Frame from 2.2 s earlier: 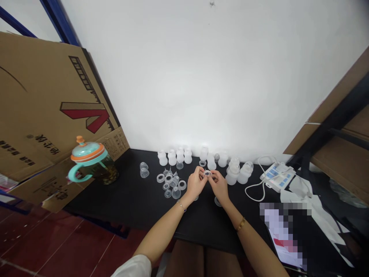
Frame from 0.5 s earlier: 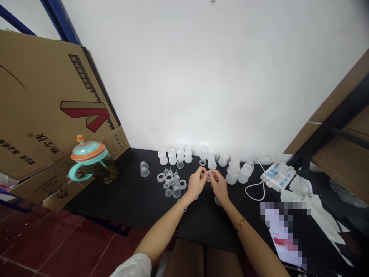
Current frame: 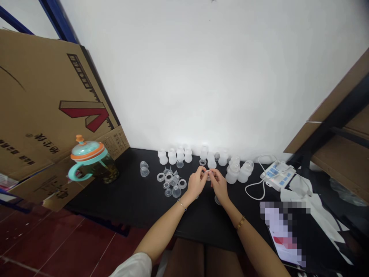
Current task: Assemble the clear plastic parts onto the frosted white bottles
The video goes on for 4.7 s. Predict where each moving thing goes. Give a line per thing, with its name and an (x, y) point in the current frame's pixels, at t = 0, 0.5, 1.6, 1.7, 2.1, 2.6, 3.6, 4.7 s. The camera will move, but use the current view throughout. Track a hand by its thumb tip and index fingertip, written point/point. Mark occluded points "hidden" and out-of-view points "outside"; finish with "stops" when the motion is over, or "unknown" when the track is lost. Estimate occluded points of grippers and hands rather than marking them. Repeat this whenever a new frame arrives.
left hand: (208, 172)/(207, 173) (206, 174)/(207, 173) (207, 175)/(208, 171) (207, 175)/(208, 171) (207, 175)/(208, 171) (207, 172)/(208, 171) (207, 173)/(207, 171) (212, 178)/(213, 174)

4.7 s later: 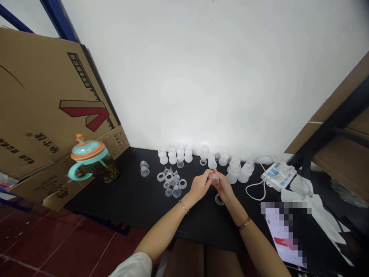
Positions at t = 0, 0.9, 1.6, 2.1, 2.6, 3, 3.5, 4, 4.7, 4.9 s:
left hand: (213, 178)/(214, 174) (208, 171)/(211, 170) (212, 174)/(215, 172) (213, 175)/(215, 173) (213, 176)/(216, 171) (213, 176)/(216, 172) (212, 175)/(216, 171) (214, 175)/(215, 169) (212, 181)/(211, 170) (209, 182)/(211, 172)

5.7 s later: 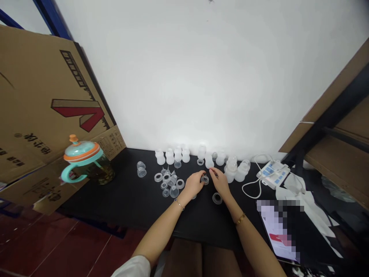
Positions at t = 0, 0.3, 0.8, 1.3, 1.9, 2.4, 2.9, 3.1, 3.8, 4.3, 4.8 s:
clear plastic collar with nipple: (205, 180) (204, 180) (204, 179) (203, 179) (204, 181) (204, 181) (204, 181) (204, 181) (212, 175) (215, 175) (216, 174)
frosted white bottle: (209, 161) (209, 161) (210, 162) (207, 168) (203, 169) (194, 165) (192, 165) (191, 165) (197, 168) stops
left hand: (203, 182)/(207, 174) (203, 182)/(206, 174) (203, 183)/(205, 174) (203, 183)/(205, 174) (205, 169)/(204, 163) (194, 162)/(193, 159) (188, 159)/(193, 158) (189, 160)/(194, 159) (197, 163)/(197, 162) (195, 162)/(199, 162) (200, 166)/(197, 165)
right hand: (210, 170)/(207, 169) (209, 169)/(207, 163) (207, 170)/(206, 166) (207, 172)/(208, 164) (204, 175)/(209, 163) (206, 172)/(206, 166) (205, 178)/(204, 176) (205, 177)/(204, 177) (214, 167)/(212, 169) (215, 168)/(213, 169) (217, 169)/(213, 170)

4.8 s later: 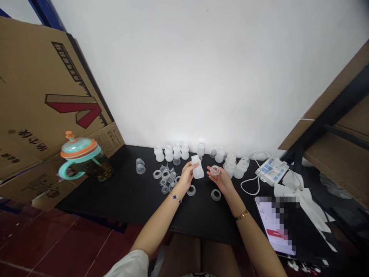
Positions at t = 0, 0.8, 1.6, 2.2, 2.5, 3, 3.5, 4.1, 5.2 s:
frosted white bottle: (197, 167) (198, 169) (199, 170) (199, 169) (199, 170) (204, 170) stops
left hand: (199, 163)/(196, 162) (205, 170)/(196, 163) (205, 170)/(197, 163) (205, 171)/(197, 163) (206, 172)/(199, 164) (204, 177)/(205, 166) (206, 178)/(208, 167) stops

